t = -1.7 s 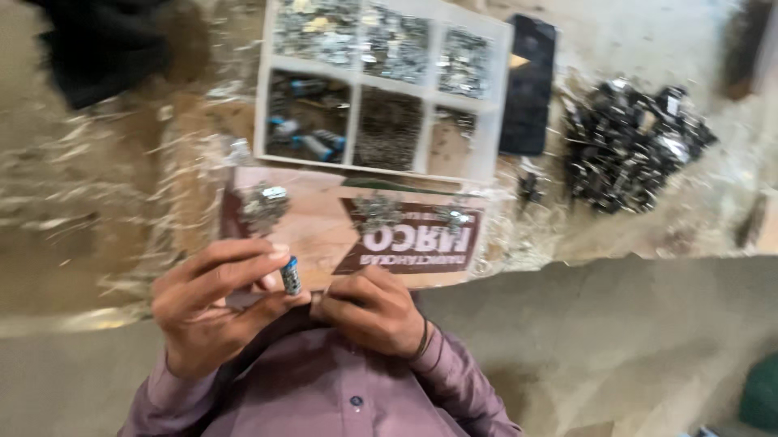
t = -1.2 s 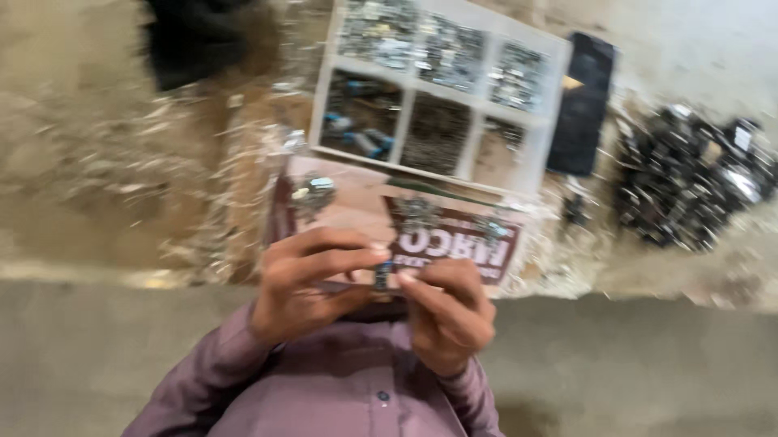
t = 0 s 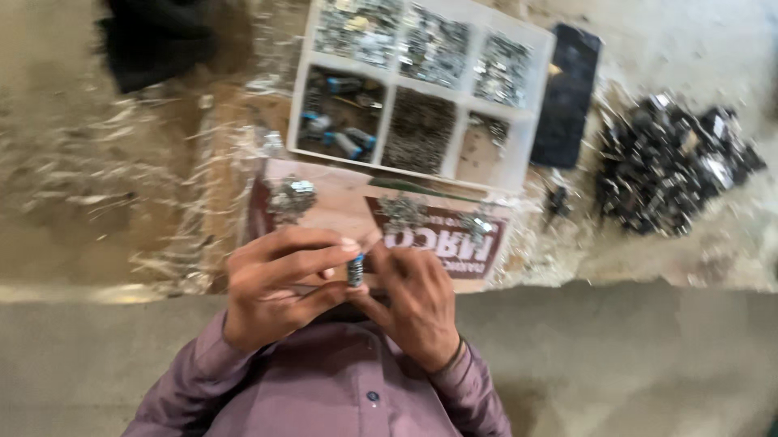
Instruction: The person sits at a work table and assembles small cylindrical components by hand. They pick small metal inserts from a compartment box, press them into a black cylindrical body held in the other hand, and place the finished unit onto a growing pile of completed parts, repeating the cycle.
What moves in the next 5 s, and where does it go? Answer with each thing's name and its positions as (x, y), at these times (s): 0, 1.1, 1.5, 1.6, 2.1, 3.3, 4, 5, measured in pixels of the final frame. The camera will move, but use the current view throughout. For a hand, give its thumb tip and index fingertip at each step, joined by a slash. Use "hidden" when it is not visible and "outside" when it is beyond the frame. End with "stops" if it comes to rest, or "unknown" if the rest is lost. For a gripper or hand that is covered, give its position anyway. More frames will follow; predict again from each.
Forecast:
lock cylinder with blue end: (355, 269) (395, 281) (398, 290) (395, 288) (405, 283) (419, 287) (420, 256) (402, 263)
pair of black-headed keys: (557, 202) (557, 202) (557, 202) (557, 202) (557, 202) (557, 202) (555, 236) (425, 262)
left hand: (353, 283)/(348, 249) (386, 296)/(394, 263) (392, 309)/(398, 271) (393, 308)/(398, 268) (402, 305)/(408, 266) (404, 303)/(426, 273) (409, 262)/(425, 246) (397, 274)/(396, 250)
right hand: (361, 291)/(374, 250) (409, 285)/(410, 283) (415, 285)/(428, 271) (423, 272)/(450, 251) (422, 305)/(430, 294) (424, 293)/(435, 272) (563, 230)/(574, 220) (429, 261)/(431, 247)

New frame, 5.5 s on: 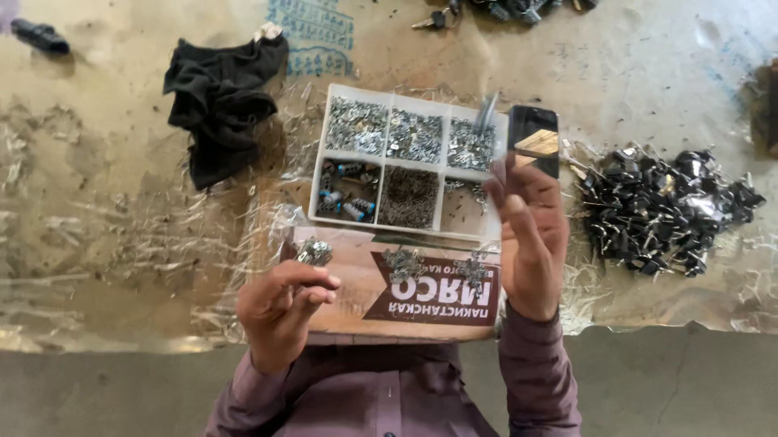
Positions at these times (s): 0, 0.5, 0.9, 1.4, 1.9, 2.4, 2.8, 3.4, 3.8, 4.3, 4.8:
pair of black-headed keys: hidden hidden hidden (555, 275) (556, 253) stops
lock cylinder with blue end: hidden hidden hidden hidden hidden (424, 232) (403, 223) (403, 193) (398, 191) stops
left hand: (325, 286)/(322, 275) (352, 277)/(349, 263) (378, 281)/(374, 262) (345, 217)/(346, 199) (355, 207)/(362, 201) (403, 246)/(417, 209) (407, 239)/(410, 199) (404, 209)/(400, 170) (398, 208)/(395, 171) stops
right hand: (495, 229)/(493, 203) (610, 195)/(626, 186) (646, 151)/(645, 145) (573, 266)/(572, 253) (563, 258)/(574, 251) (452, 266)/(464, 244) (437, 223)/(440, 208) (423, 193)/(427, 181) (411, 187)/(413, 174) (409, 191)/(412, 177) (412, 194)/(411, 187)

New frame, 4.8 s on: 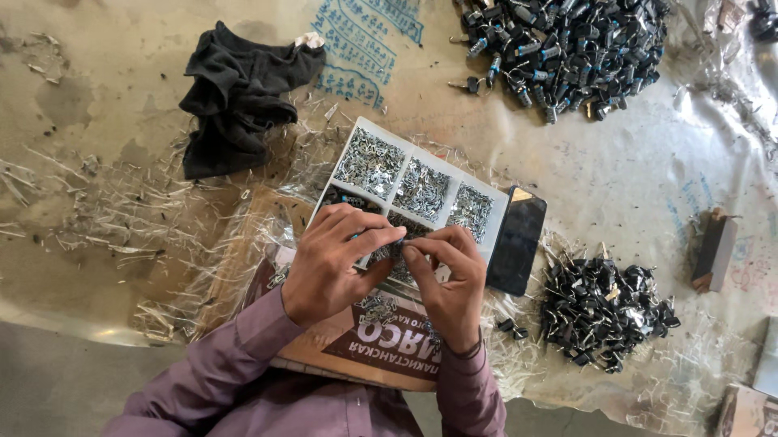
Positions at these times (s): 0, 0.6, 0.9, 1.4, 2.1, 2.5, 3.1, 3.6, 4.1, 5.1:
left hand: (389, 259)/(400, 230) (393, 259)/(399, 232) (389, 258)/(395, 227) (389, 262)/(394, 230) (388, 264)/(394, 231) (388, 266)/(393, 231) (389, 263)/(396, 235) (391, 268)/(391, 235) (394, 274)/(391, 238) (383, 256)/(386, 232)
right hand: (409, 250)/(410, 243) (411, 250)/(421, 235) (405, 242)/(412, 237) (406, 249)/(408, 249) (403, 242)/(408, 235) (408, 253)/(408, 253) (399, 253)/(406, 252) (404, 250)/(411, 259) (405, 248)/(409, 258) (389, 261)/(397, 250)

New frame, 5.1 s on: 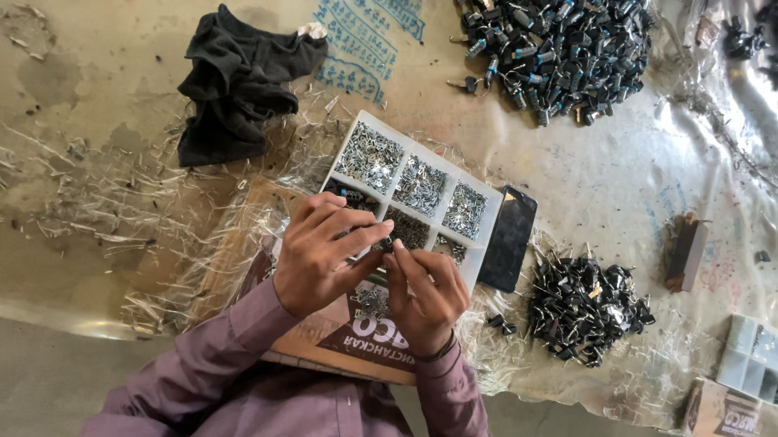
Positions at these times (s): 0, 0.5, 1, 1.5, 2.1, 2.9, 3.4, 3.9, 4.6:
left hand: (384, 249)/(388, 226) (392, 270)/(395, 237) (392, 271)/(395, 238) (387, 254)/(393, 219) (387, 256)/(387, 224) (386, 254)/(391, 225) (387, 256)/(390, 224) stops
right hand: (389, 255)/(397, 244) (415, 257)/(409, 254) (409, 258)/(405, 255) (400, 240)/(410, 230) (405, 241)/(406, 236) (398, 240)/(403, 231) (411, 228)/(416, 227) (401, 246)/(403, 239) (404, 244)/(414, 238)

